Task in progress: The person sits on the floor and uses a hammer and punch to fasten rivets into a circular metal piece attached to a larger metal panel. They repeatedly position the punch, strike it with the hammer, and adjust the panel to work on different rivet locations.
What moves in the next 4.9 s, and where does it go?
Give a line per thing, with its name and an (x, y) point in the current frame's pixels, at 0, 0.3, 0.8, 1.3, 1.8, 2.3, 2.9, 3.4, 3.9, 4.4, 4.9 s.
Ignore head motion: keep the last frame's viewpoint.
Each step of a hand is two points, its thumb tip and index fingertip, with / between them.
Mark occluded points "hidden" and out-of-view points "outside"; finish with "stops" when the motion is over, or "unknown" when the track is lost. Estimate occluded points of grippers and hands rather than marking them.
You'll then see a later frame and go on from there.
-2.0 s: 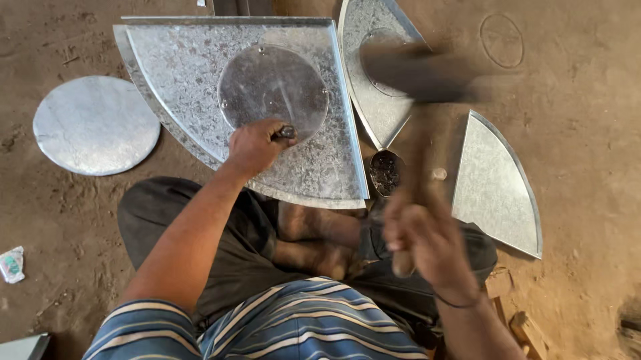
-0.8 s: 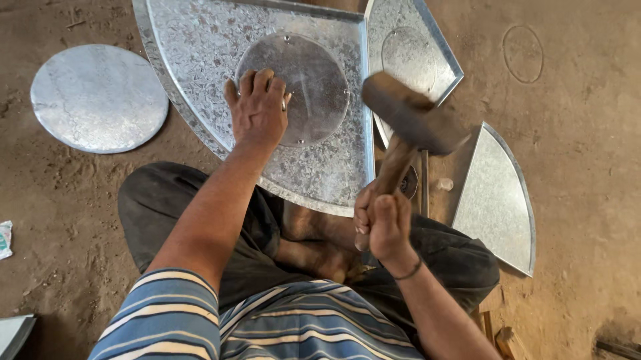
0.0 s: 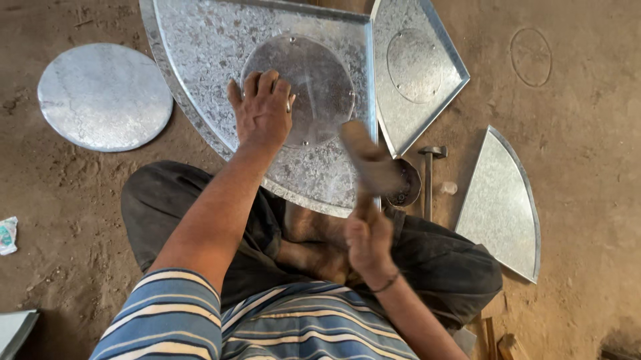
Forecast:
large wooden-handled hammer: (369, 195) (383, 170) (341, 177) (348, 163) (333, 175) (345, 172) (357, 196) (358, 170) (551, 272) (363, 183) (358, 165)
small steel punch: (289, 104) (287, 105) (288, 104) (289, 104) (289, 105) (288, 105) (290, 108) (306, 131) (305, 127) (290, 96) (278, 103)
left hand: (291, 99)/(284, 88) (290, 99)/(283, 89) (290, 99)/(283, 88) (291, 97)/(284, 86) (291, 98)/(283, 88) (292, 97)/(284, 88) (303, 106)/(302, 111) (313, 142)/(313, 126) (314, 137)/(311, 121) (305, 97)/(298, 103) (278, 75)/(287, 91)
right hand: (353, 210)/(351, 209) (365, 206)/(353, 219) (350, 203)/(342, 224) (350, 195)/(345, 216) (342, 203)/(348, 213) (348, 205)/(344, 223) (355, 235)/(355, 247) (362, 217)/(364, 227) (489, 302)/(428, 261) (376, 230)/(366, 244) (355, 201)/(349, 215)

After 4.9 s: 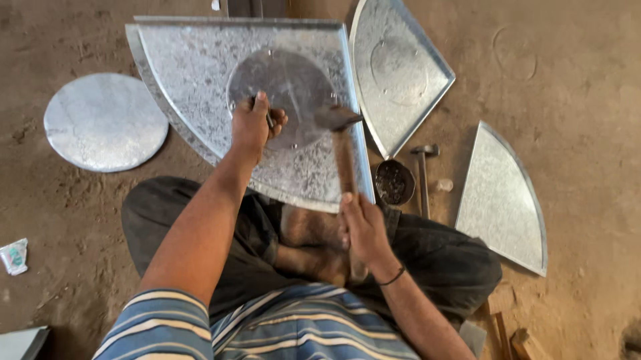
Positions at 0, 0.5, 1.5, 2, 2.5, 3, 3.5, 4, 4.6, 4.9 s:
large wooden-handled hammer: (346, 165) (318, 180) (339, 264) stops
small steel punch: (264, 113) (258, 102) (288, 139) (279, 128) (279, 126) (285, 130) (295, 130) (298, 150) (297, 156) (201, 154)
quarter-circle metal panel with dark riveted disc: (264, 103) (264, 103) (264, 103) (264, 103) (264, 103) (264, 103) (274, 101) (365, 64) (375, 74) (281, 95)
left hand: (262, 87)/(272, 101) (273, 93)/(274, 102) (290, 144)/(279, 138) (298, 149)/(276, 128) (298, 144)/(275, 126) (303, 134)/(281, 122) (304, 133)/(293, 122) (302, 156)/(291, 147) (303, 154)/(291, 151) (219, 130)/(212, 126)
right hand: (344, 199)/(340, 214) (326, 204)/(333, 217) unknown

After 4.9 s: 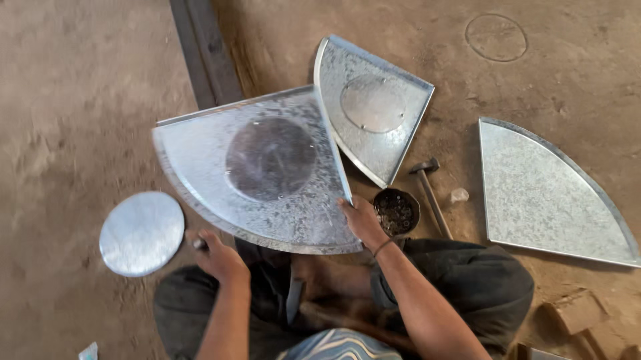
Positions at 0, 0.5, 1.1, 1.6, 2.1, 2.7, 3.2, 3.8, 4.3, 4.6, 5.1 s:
large wooden-handled hammer: (330, 317) (325, 320) (320, 256) (292, 236) (301, 218) (304, 232) (331, 304) (337, 299) stops
small steel punch: (200, 244) (201, 250) (201, 251) (197, 253) (201, 251) (200, 251) (202, 252) (219, 224) (255, 224) (251, 227) (259, 219)
quarter-circle metal panel with dark riveted disc: (260, 170) (243, 183) (239, 183) (235, 184) (239, 182) (240, 181) (242, 181) (270, 165) (360, 106) (373, 98) (373, 98)
quarter-circle galvanized metal panel: (546, 198) (546, 198) (546, 198) (546, 198) (546, 198) (546, 198) (546, 198) (546, 198) (546, 198) (555, 193) (553, 180)
left hand: (209, 220)/(206, 217) (220, 225)/(214, 226) (217, 226)/(210, 230) (213, 226)/(206, 228) (215, 226)/(208, 228) (215, 225)/(210, 223) (210, 224)/(214, 230) (232, 206)/(230, 212) (265, 215)/(253, 201) (259, 214)/(251, 208) (269, 210)/(257, 198)
right hand: (338, 198)/(347, 214) (343, 327)/(356, 313) (316, 269)/(308, 267) (304, 250)/(311, 254) (310, 234)/(316, 254) (312, 258)/(324, 270) (346, 297)/(349, 276) (349, 203)/(346, 217) (395, 146)/(398, 162) (471, 181)/(481, 186) (504, 166)/(510, 168)

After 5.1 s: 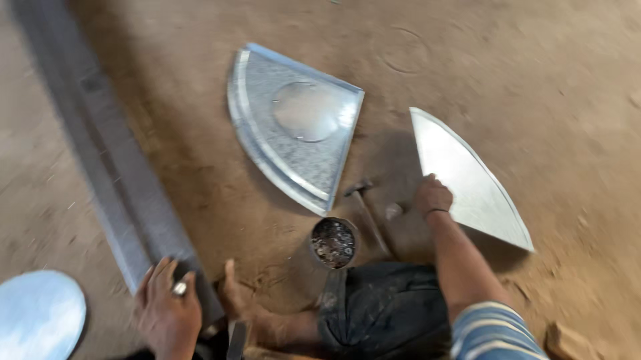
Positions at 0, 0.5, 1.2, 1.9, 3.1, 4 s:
small steel punch: (179, 288) (142, 280) outside outside outside (86, 325)
quarter-circle galvanized metal panel: (466, 185) (244, 100) (125, 267) (151, 251) (128, 265) (134, 260)
round sheet-metal disc: (35, 318) (35, 318) (35, 318) (35, 318) outside (164, 243)
left hand: (190, 274)/(174, 262) (149, 275)/(149, 256) outside outside outside (93, 302)/(70, 281)
right hand: (424, 179)/(430, 178) (330, 159)/(346, 149) (277, 242)/(284, 232) (327, 184)/(326, 183) outside/(148, 350) (198, 292)/(207, 249)

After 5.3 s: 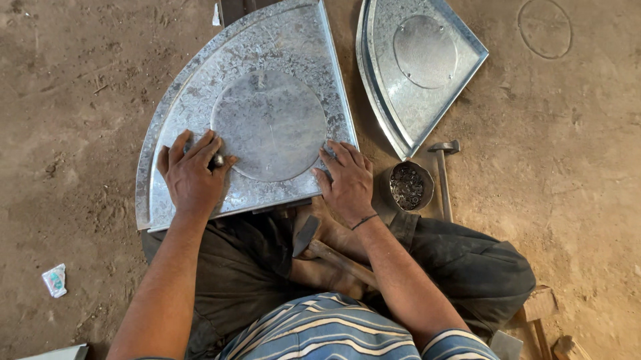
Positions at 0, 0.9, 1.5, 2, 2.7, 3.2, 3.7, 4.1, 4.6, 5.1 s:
small steel punch: (217, 160) (219, 161) (219, 164) (238, 248) (236, 242) (224, 234) hidden hidden hidden hidden
quarter-circle galvanized metal panel: (255, 118) (255, 118) (255, 118) (255, 118) (255, 118) (255, 118) (255, 118) (255, 133) (251, 108) (255, 123)
round sheet-metal disc: (268, 126) (269, 126) (272, 127) (272, 127) (272, 127) (272, 127) (272, 127) (272, 128) (270, 99) (273, 115)
small metal rivet: hidden hidden hidden hidden hidden (432, 227) (412, 245) hidden hidden hidden
left hand: (239, 156)/(219, 135) (237, 158)/(221, 138) (237, 160)/(221, 142) (247, 246)/(234, 247) (252, 235)/(237, 231) (242, 228)/(226, 217) (257, 235)/(249, 193) (253, 202)/(266, 180) (241, 168)/(261, 150) (248, 192)/(267, 166)
right hand: (315, 171)/(322, 152) (317, 170)/(321, 153) (327, 171)/(330, 153) (423, 187)/(423, 187) (412, 174)/(410, 172) (438, 227)/(444, 223) (416, 247)/(413, 242) (348, 244)/(346, 238) (293, 175)/(293, 170) (318, 186)/(318, 184)

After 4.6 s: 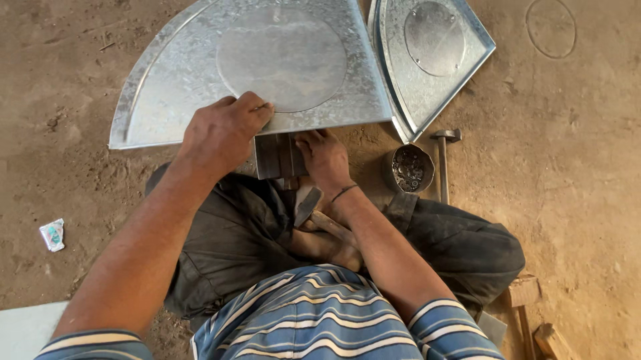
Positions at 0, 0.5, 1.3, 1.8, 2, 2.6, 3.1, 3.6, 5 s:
large wooden-handled hammer: (338, 229) (338, 229) (338, 229) (350, 202) (352, 167) (331, 168) (328, 168) (364, 192) (347, 171)
small steel punch: hidden hidden hidden hidden hidden hidden (205, 191) (266, 157) (300, 125)
quarter-circle galvanized metal panel: (260, 68) (264, 85) (265, 90) (263, 91) (262, 93) (263, 86) stops
round sheet-metal disc: (281, 58) (283, 77) (284, 87) stops
left hand: (247, 126)/(268, 109) (252, 153)/(273, 128) (259, 159)/(273, 137) (263, 156)/(271, 139) (266, 157)/(271, 141) (261, 159)/(271, 141) (228, 188)/(224, 181) (274, 168)/(280, 162) (304, 136)/(305, 122)
right hand: (297, 141)/(298, 136) (321, 154)/(321, 152) (325, 189)/(331, 189) (357, 220)/(349, 218) (346, 194)/(344, 173) (330, 179)/(331, 171) (330, 178)/(333, 191) (352, 220)/(356, 226) (353, 189)/(363, 214)

